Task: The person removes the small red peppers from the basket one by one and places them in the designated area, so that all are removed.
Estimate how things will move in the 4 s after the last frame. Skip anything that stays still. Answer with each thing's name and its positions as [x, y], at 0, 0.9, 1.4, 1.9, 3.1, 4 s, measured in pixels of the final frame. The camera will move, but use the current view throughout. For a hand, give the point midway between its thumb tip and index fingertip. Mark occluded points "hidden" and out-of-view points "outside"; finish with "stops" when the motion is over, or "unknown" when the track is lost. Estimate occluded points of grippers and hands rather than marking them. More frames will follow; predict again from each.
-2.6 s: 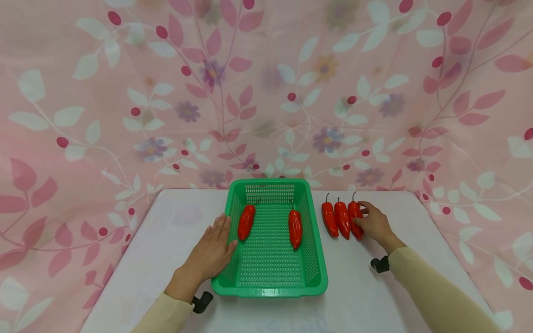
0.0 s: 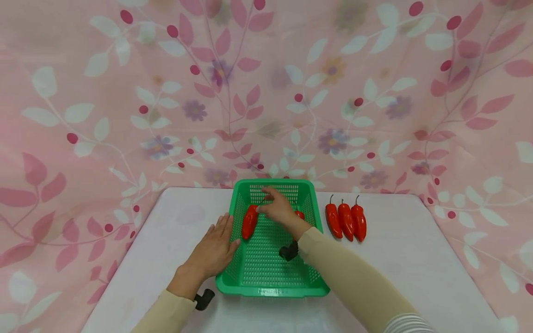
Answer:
small red pepper: [249, 222] [249, 222] [249, 224] [248, 223] [260, 211] [276, 203]
right hand: [257, 200] [253, 210] [250, 214] [248, 213] [258, 201] [274, 193]

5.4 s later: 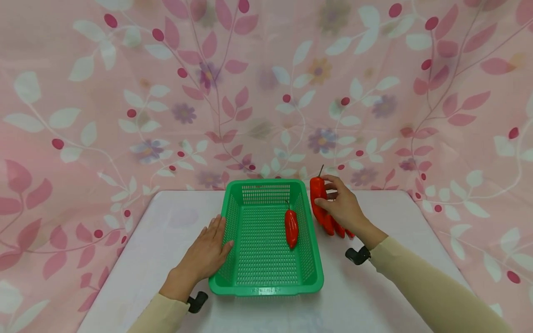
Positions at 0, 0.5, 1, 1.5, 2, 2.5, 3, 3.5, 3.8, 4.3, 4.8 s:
small red pepper: [318, 198] [332, 199] [343, 201] [355, 203] [366, 208] [368, 213] [365, 216] [363, 217] [362, 218] stops
right hand: [318, 189] [332, 190] [344, 192] [354, 194] [366, 199] [369, 206] [367, 210] [364, 213] [364, 214] [366, 209] [343, 195]

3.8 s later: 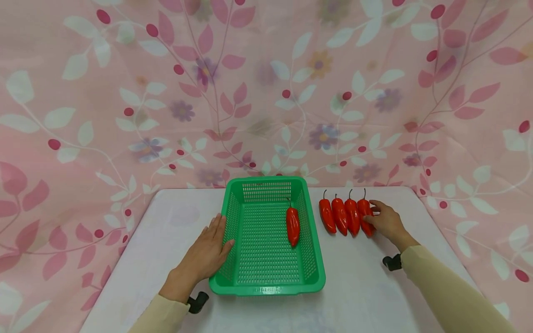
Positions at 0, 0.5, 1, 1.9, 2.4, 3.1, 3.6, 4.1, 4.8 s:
small red pepper: [292, 226] [292, 226] [292, 226] [292, 226] [292, 226] [265, 226] [268, 229] [268, 226] [266, 216]
right hand: [367, 212] [369, 206] [346, 192] [271, 199] [270, 203] [263, 217] [269, 226] [264, 220] [265, 205]

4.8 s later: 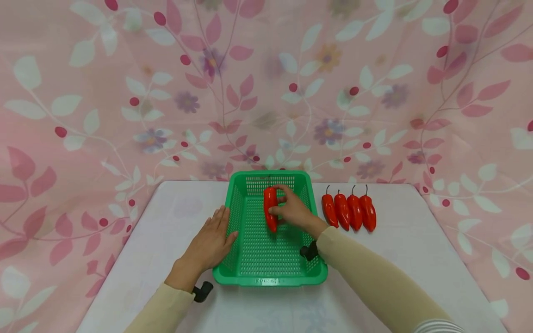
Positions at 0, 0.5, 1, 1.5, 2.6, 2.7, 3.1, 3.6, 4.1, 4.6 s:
small red pepper: [271, 209] [275, 203] [281, 199] [298, 194] [356, 192] [360, 192] [376, 198] [385, 203] [386, 209] hidden
right hand: [269, 198] [274, 192] [281, 187] [299, 182] [357, 181] [361, 182] [379, 187] [386, 194] [390, 202] unknown

